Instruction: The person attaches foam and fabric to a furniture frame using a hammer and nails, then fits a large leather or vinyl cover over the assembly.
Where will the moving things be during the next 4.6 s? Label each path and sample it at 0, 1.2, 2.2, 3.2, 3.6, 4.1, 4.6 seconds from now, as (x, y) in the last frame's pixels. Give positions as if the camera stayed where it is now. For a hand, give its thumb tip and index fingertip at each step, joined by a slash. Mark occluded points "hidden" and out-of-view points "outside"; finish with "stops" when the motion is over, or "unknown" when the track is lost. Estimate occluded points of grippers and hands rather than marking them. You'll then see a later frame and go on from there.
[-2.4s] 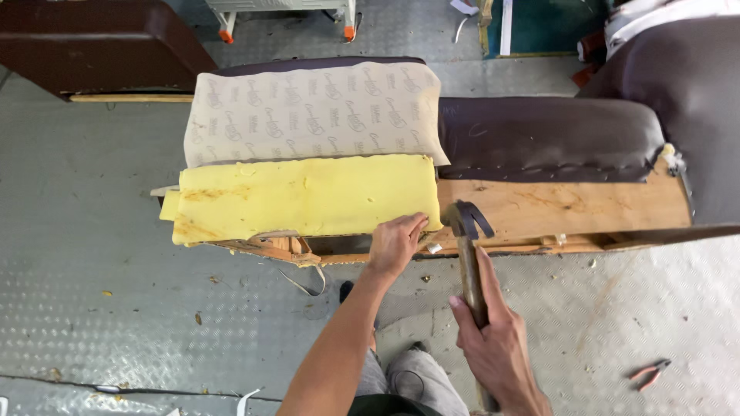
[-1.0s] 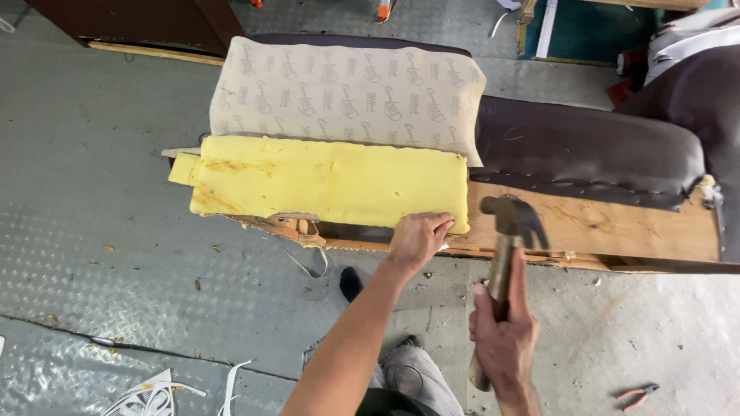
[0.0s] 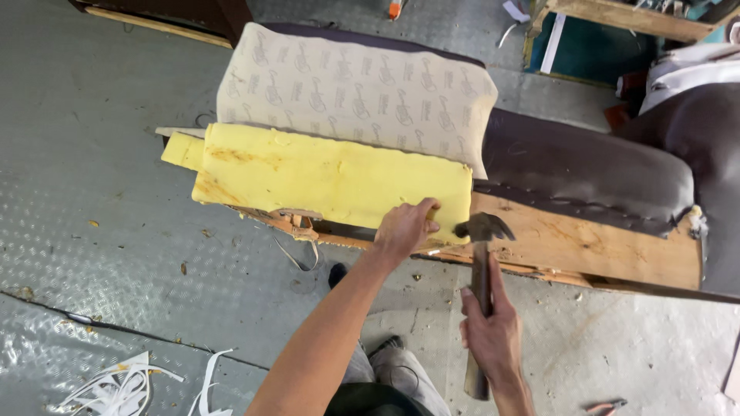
claw hammer with wooden handle: (481, 273) (486, 283) hidden (334, 278) (243, 234) (268, 174) (315, 142)
handful of small dark nails: hidden hidden (437, 332) (277, 308) (212, 262) (237, 203) (268, 183)
left hand: (441, 225)/(435, 206) (439, 224)/(434, 208) (438, 294)/(445, 311) (273, 275)/(294, 273) (214, 230)/(231, 226) (233, 171)/(261, 167) (273, 155)/(294, 150)

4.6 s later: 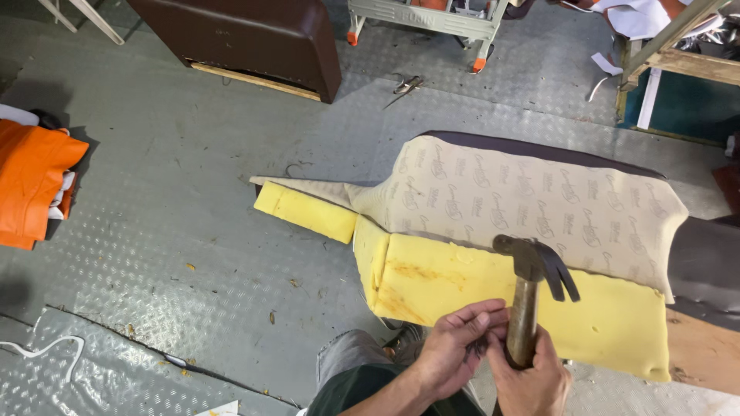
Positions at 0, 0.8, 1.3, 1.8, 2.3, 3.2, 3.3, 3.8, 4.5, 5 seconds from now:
claw hammer with wooden handle: (525, 300) (521, 294) (581, 224) (584, 205) (615, 237) stops
left hand: (481, 313)/(501, 306) (472, 304)/(483, 309) (379, 274)/(386, 285) (402, 266)/(397, 267) (462, 117)/(454, 117) (459, 128)/(462, 138) (457, 127)/(461, 138) (452, 138)/(453, 145) (468, 111)/(464, 119) (457, 316)/(459, 314)
right hand: (490, 337)/(515, 319) (484, 319)/(504, 313) (569, 254)/(591, 243) (583, 236)/(610, 219) (441, 368)/(434, 347) (427, 366)/(436, 358) (427, 364)/(437, 358) (430, 366)/(441, 360) (434, 356)/(436, 361) (435, 366)/(432, 356)

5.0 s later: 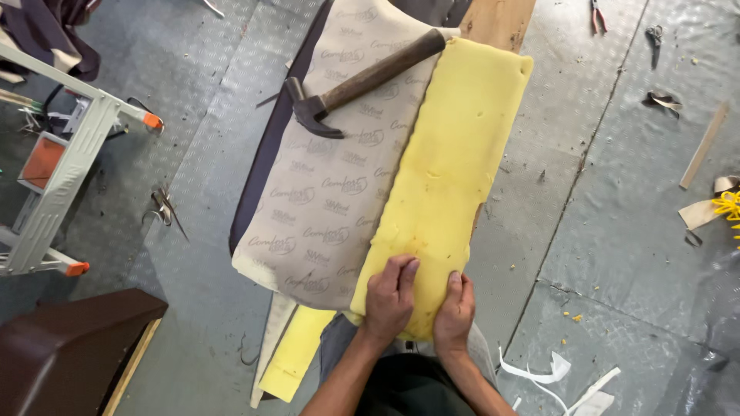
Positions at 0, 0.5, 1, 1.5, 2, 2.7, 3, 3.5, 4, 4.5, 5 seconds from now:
left hand: (417, 264)/(415, 260) (387, 248)/(384, 245) (339, 228)/(336, 223) (377, 301)/(376, 300) (423, 339)/(425, 336) (397, 329)/(400, 328) (376, 296)/(375, 291) (420, 303)/(416, 303) (371, 306)/(378, 305) (432, 334)/(430, 330) (418, 404)/(421, 403)
right hand: (459, 277)/(448, 271) (455, 280)/(448, 274) (455, 280)/(448, 274) (457, 277)/(449, 275) (458, 269)/(447, 264) (452, 257)/(447, 252) (457, 257)/(451, 255) (474, 249)/(462, 245) (469, 270)/(456, 266) (466, 274)/(457, 271) (461, 268)/(449, 268)

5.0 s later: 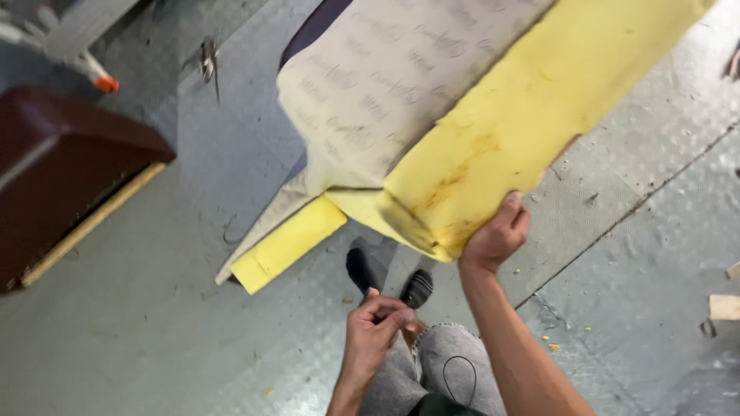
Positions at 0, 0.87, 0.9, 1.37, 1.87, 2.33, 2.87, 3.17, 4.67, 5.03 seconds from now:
left hand: (408, 310)/(410, 312) outside outside outside outside (420, 322)/(413, 319) (465, 223)/(461, 218) (488, 213)/(481, 208) (566, 172)/(571, 165) (561, 170)/(569, 162)
right hand: (519, 195)/(501, 196) (551, 194)/(533, 173) (552, 193)/(533, 172) (554, 185)/(538, 168) (551, 191)/(535, 174) (541, 194)/(518, 192) (542, 190)/(529, 189) (545, 185)/(531, 186) (549, 185)/(546, 185) (548, 185)/(547, 186)

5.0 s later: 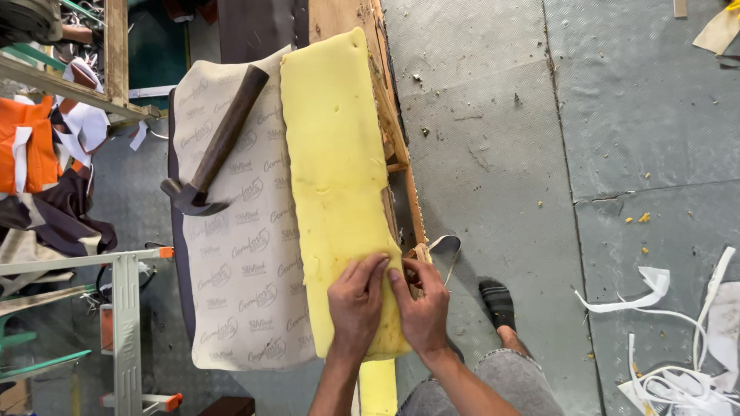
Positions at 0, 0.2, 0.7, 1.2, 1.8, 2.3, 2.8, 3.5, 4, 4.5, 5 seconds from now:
claw hammer with wooden handle: (221, 143) (221, 143) (221, 143) (221, 143) (221, 143) (229, 153) (490, 244) (491, 256) (473, 265) (495, 317) (468, 345)
left hand: (383, 263)/(381, 254) (388, 263)/(385, 255) (383, 261)/(382, 251) (384, 265)/(384, 252) (384, 264)/(384, 254) (382, 257)/(385, 248) (388, 260)/(390, 254) (390, 263)/(392, 257) (387, 260)/(385, 256) (387, 262)/(384, 257) (415, 270)/(391, 256)
right hand: (393, 271)/(401, 261) (393, 272)/(401, 261) (392, 272)/(401, 258) (393, 274)/(402, 261) (361, 184)/(356, 168) (238, 167)/(245, 140) (502, 274)/(483, 224) (498, 282)/(487, 237) (480, 293)/(472, 249) (503, 339)/(499, 300) (475, 382)/(474, 331)

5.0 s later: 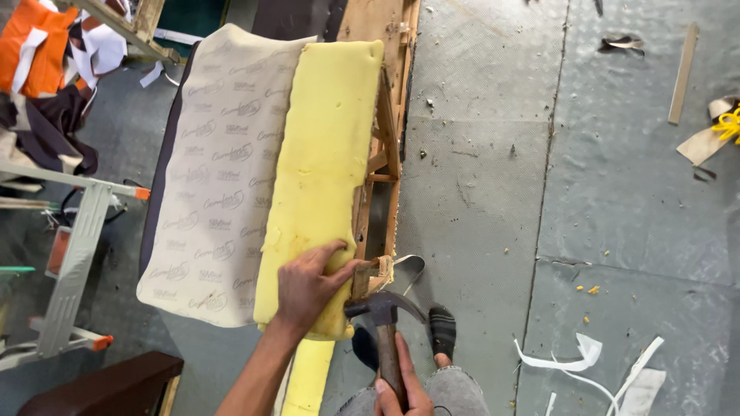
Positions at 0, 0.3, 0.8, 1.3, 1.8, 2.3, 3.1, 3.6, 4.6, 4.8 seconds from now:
claw hammer with wooden handle: (388, 352) (382, 351) (412, 291) (433, 270) (406, 278) (437, 284) (479, 265) (385, 267) (353, 197) (366, 153)
handful of small dark nails: hidden hidden hidden hidden hidden hidden hidden (348, 311) (354, 233) (362, 197)
left hand: (358, 265)/(341, 245) (352, 280)/(328, 278) (348, 276)/(329, 276) (346, 279)/(327, 279) (346, 282)/(327, 282) (349, 283)/(330, 284) (355, 276)/(330, 278) (317, 290)/(334, 274) (327, 210)/(340, 200) (335, 187)/(351, 160)
right hand: (383, 387)/(398, 341) (378, 389)/(394, 341) (412, 324)/(411, 280) (422, 300)/(429, 260) (414, 294)/(415, 253) (398, 312)/(390, 268) (435, 288)/(442, 253) (358, 308)/(365, 290) (352, 225)/(339, 188) (375, 191)/(371, 166)

